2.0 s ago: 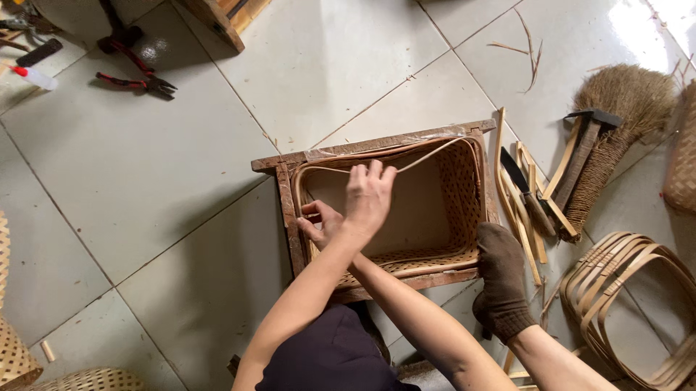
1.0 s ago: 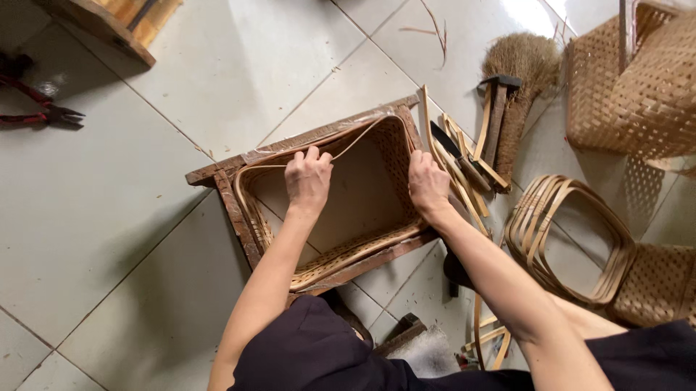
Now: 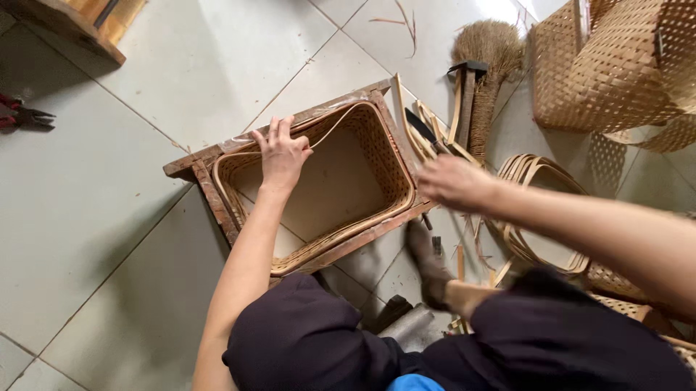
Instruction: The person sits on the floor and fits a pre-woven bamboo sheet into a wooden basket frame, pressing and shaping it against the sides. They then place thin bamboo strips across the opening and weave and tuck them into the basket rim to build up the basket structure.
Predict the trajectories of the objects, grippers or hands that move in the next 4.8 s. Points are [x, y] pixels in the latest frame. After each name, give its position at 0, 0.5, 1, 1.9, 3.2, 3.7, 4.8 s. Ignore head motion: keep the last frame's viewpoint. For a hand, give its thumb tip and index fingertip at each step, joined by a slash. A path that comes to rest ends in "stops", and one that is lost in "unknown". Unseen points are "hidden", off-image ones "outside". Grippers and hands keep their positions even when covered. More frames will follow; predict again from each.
left hand: [311, 152]/[303, 148] [304, 161]/[297, 159] [305, 161]/[297, 149] [322, 140]/[293, 124] [240, 168]/[234, 162] [266, 151]/[273, 144] [350, 226]/[349, 219]
right hand: [435, 191]/[423, 181] [389, 183]/[377, 161] [380, 138]/[361, 115] [317, 243]/[324, 234] [305, 144]/[294, 135] [320, 135]/[300, 131] [408, 216]/[409, 214]

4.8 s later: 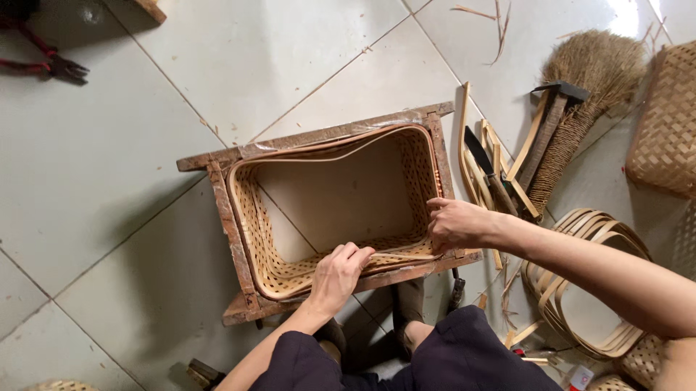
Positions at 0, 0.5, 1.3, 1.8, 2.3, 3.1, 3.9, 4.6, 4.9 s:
bamboo rim hoop: [333, 212] [347, 202] [345, 205] [344, 204] [346, 203] [350, 201] [345, 204] stops
left hand: [368, 260]/[369, 251] [379, 281]/[371, 241] [284, 289]/[284, 286] [366, 288]/[360, 246] [374, 281]/[370, 250] [378, 279]/[374, 242] [377, 285]/[364, 255] [361, 149]/[338, 123] [362, 143]/[340, 122]
right hand: [437, 259]/[439, 254] [412, 235]/[420, 228] [433, 242]/[443, 240] [313, 225]/[313, 217] [243, 224]/[264, 223] [245, 219]/[263, 220] [245, 224]/[257, 224] [250, 237]/[229, 213] [255, 237]/[237, 218]

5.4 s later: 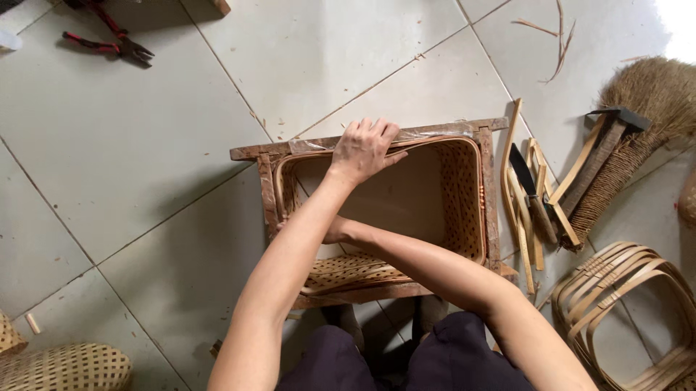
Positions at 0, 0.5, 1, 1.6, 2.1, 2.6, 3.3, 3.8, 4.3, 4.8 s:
wooden basket frame: [378, 213] [378, 213] [378, 213] [378, 213] [378, 213] [378, 213] [378, 213] [378, 213] [345, 186] [325, 161]
woven bamboo sheet: [380, 215] [380, 215] [380, 215] [380, 215] [380, 215] [380, 215] [380, 215] [380, 215] [345, 186] [324, 161]
bamboo rim hoop: [378, 213] [367, 216] [362, 214] [370, 213] [378, 214] [370, 217] [363, 223] [362, 223] [332, 178] [316, 152]
long curved bamboo strip: [507, 195] [507, 195] [507, 195] [507, 195] [507, 195] [507, 195] [507, 195] [507, 195] [498, 198] [497, 213]
left hand: [404, 155]/[386, 132] [396, 294]/[392, 245] [388, 297]/[392, 263] [394, 293]/[390, 262] [396, 294]/[394, 269] [401, 216]/[388, 196] [403, 163]/[380, 145] [405, 305]/[424, 254] [331, 259]/[367, 241] [383, 259]/[379, 228]
right hand: [283, 233]/[289, 233] [422, 257]/[423, 252] [463, 235]/[461, 232] [274, 225]/[287, 226] [280, 227]/[292, 237] [277, 234]/[282, 233] [276, 235]/[278, 231] [508, 215]/[504, 209] [496, 221]/[506, 215] [496, 241]/[505, 223]

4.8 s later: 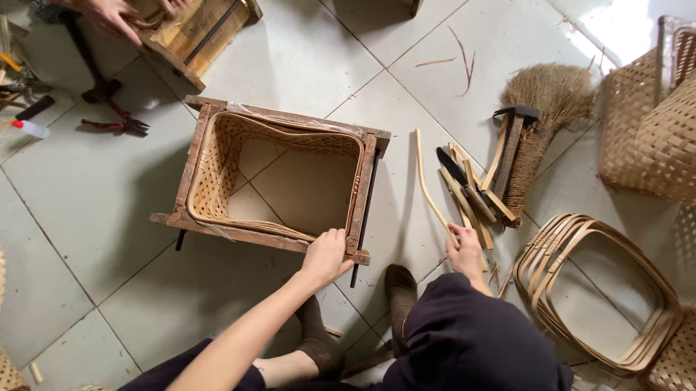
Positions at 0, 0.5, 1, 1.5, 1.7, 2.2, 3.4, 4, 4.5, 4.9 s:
wooden basket frame: [277, 177] [276, 188] [308, 187] [322, 198] [322, 198] [322, 198] [322, 198] [322, 198] [318, 195] [286, 190]
woven bamboo sheet: [277, 178] [276, 188] [309, 186] [322, 199] [322, 199] [322, 199] [322, 199] [322, 199] [317, 195] [286, 190]
bamboo rim hoop: [276, 177] [276, 188] [307, 187] [321, 200] [320, 199] [321, 200] [322, 199] [323, 198] [316, 196] [285, 190]
knife with wooden handle: [465, 185] [465, 185] [470, 207] [459, 235] [438, 260] [452, 254] [446, 275] [462, 274] [476, 300] [459, 259]
left hand: [349, 264]/[342, 237] [322, 276]/[332, 251] [385, 258]/[386, 232] [413, 182]/[394, 168] [416, 188]/[397, 168] [414, 189]/[396, 164] [422, 208]/[406, 201] [418, 205]/[405, 199] [387, 260]/[396, 235] [329, 258]/[342, 251]
right hand: [446, 233]/[449, 215] [451, 205]/[452, 198] [460, 181]/[457, 160] [443, 221]/[445, 217] [425, 226]/[434, 224] [422, 221]/[430, 220] [428, 243]/[438, 247] [430, 240]/[430, 249] [462, 268]/[470, 261] [420, 249]/[433, 233]

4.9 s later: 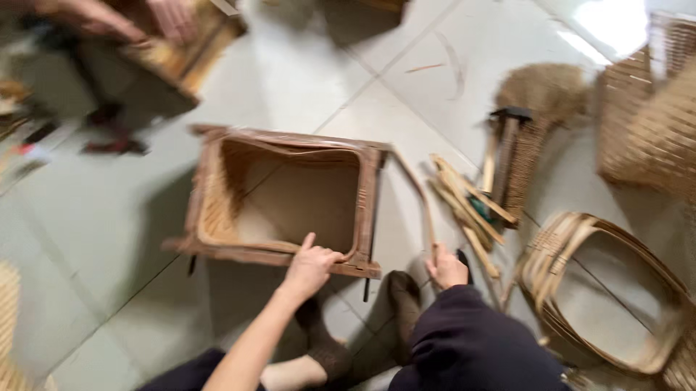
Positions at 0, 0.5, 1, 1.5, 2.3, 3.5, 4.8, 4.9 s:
wooden basket frame: [283, 201] [313, 226] [296, 234] stops
woven bamboo sheet: [283, 201] [313, 226] [298, 233] stops
bamboo rim hoop: [283, 201] [313, 226] [298, 233] stops
long curved bamboo strip: [423, 201] [429, 184] [369, 182] [294, 178] [300, 178] [316, 206] [298, 202] [298, 202]
left hand: [329, 266]/[341, 259] [354, 295]/[351, 295] [359, 215]/[355, 194] [379, 215]/[374, 207] [378, 215]/[372, 206] [364, 218]/[362, 218] [372, 273]/[363, 252] [379, 269]/[361, 238]
right hand: [421, 254]/[433, 237] [491, 194]/[493, 194] [386, 99]/[365, 81] [263, 147]/[268, 142] [265, 145]/[280, 147] [268, 183]/[267, 176] [350, 109]/[346, 101] [297, 132]/[294, 127]

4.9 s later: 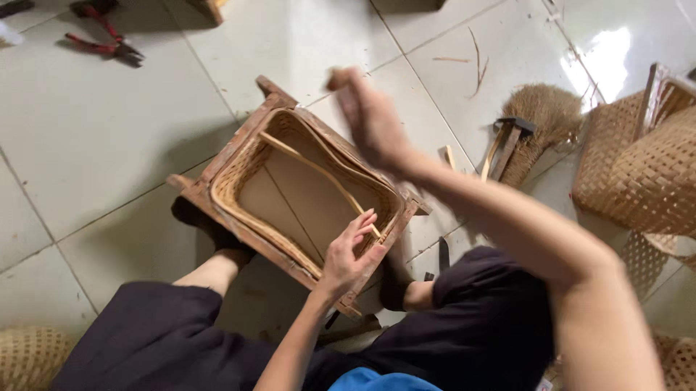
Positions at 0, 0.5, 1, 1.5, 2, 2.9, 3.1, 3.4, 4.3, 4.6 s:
wooden basket frame: [302, 199] [302, 199] [302, 199] [302, 199] [302, 199] [314, 163] [319, 145] [313, 158] [311, 194] [310, 193]
woven bamboo sheet: [303, 199] [303, 199] [303, 199] [303, 199] [303, 199] [314, 163] [319, 145] [313, 158] [312, 194] [311, 193]
bamboo rim hoop: [303, 199] [303, 199] [303, 199] [303, 199] [303, 199] [314, 163] [319, 145] [313, 158] [312, 194] [311, 193]
long curved bamboo strip: hidden [309, 180] [306, 178] [299, 197] [303, 196] [336, 156] stops
left hand: [379, 246]/[366, 214] [367, 230]/[366, 221] [366, 231]/[366, 223] [350, 221]/[351, 218] [352, 213]/[352, 209] [242, 158]/[243, 148] [299, 195]/[302, 176] [319, 203]/[319, 200] [340, 265]/[340, 232] [339, 265]/[341, 236]
right hand: [343, 93]/[339, 87] [277, 138]/[283, 133] [272, 142]/[282, 137] [264, 167]/[260, 157] [267, 166]/[258, 154] [365, 243]/[359, 229] [393, 209]/[389, 205] [383, 213]/[386, 216] [448, 181]/[448, 179] [447, 195]/[448, 193]

